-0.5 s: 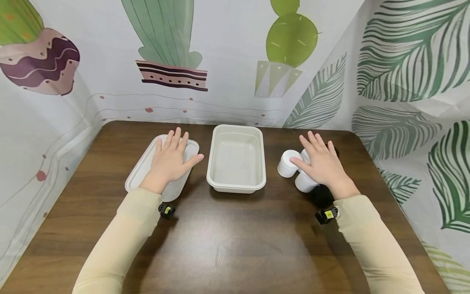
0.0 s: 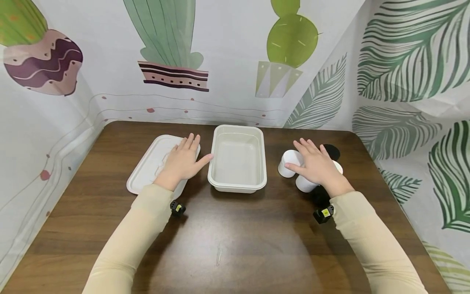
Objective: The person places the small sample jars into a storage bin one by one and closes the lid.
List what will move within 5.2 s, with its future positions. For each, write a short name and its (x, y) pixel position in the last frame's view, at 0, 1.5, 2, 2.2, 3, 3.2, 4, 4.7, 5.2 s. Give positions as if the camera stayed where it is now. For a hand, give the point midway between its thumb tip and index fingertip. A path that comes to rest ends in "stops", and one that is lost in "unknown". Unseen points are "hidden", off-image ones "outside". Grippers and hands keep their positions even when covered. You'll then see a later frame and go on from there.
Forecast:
white sample jar: (289, 163) (283, 151) (267, 135) (257, 135) (233, 142) stops
left hand: (205, 145) (215, 151) (216, 152) stops
right hand: (292, 153) (286, 143) (268, 127) (258, 127) (232, 136) (229, 139) (234, 137) (270, 133) (295, 138)

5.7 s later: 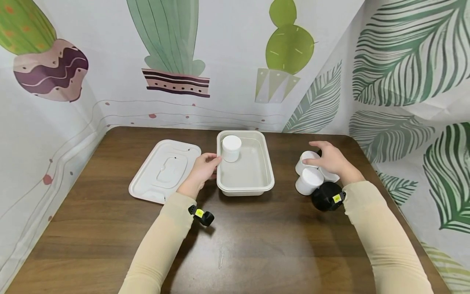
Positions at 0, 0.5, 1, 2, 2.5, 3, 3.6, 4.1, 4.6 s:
white sample jar: (306, 163) (307, 162) (305, 152) (273, 136) (262, 138) (253, 144) (251, 148) stops
right hand: (309, 152) (310, 158) (308, 146) (276, 130) (263, 131) (254, 138) (249, 144) (250, 143) (265, 143)

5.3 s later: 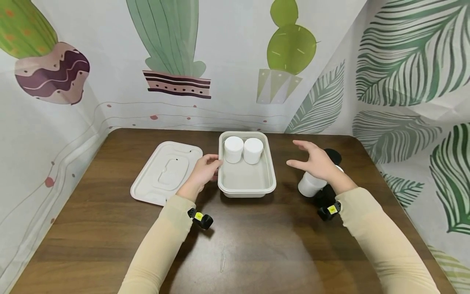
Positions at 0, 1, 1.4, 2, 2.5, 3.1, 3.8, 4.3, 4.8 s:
white sample jar: (310, 185) (307, 181) (308, 182) (298, 170) (285, 160) (268, 153) (245, 158) (238, 162) (236, 163)
right hand: (292, 152) (306, 173) (309, 179) (301, 164) (287, 153) (270, 146) (245, 152) (236, 156) (235, 158)

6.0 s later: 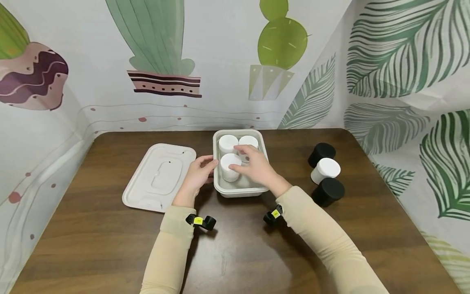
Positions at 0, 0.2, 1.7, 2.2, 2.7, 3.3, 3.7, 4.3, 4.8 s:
white sample jar: (325, 171) (325, 171) (321, 171) (323, 171) (323, 167) (311, 160) (296, 155) (280, 149) (264, 152)
right hand: (233, 157) (240, 154) (327, 158) (330, 165) (330, 161) (318, 153) (303, 149) (286, 143) (269, 145)

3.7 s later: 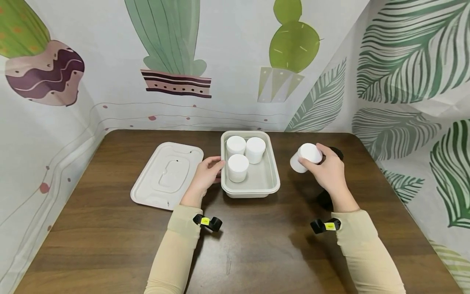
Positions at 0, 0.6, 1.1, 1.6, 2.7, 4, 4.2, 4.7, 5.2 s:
white sample jar: (305, 158) (290, 151) (273, 153) (263, 157) (258, 162) stops
right hand: (311, 152) (295, 145) (277, 147) (267, 151) (259, 160) (298, 148) (309, 148) (329, 152) (332, 168)

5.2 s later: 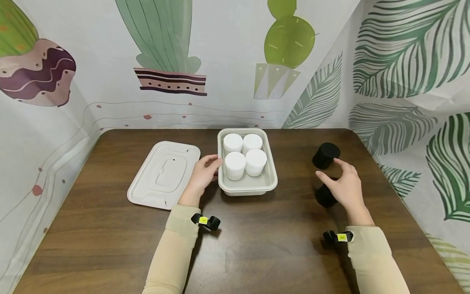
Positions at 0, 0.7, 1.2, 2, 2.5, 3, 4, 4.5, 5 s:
black sample jar: (326, 195) (326, 191) (313, 181) (286, 162) (272, 161) (252, 169) (234, 175) (229, 179) (228, 179)
right hand: (329, 165) (326, 179) (313, 168) (287, 150) (272, 151) (249, 161) (230, 173) (224, 173) (225, 171)

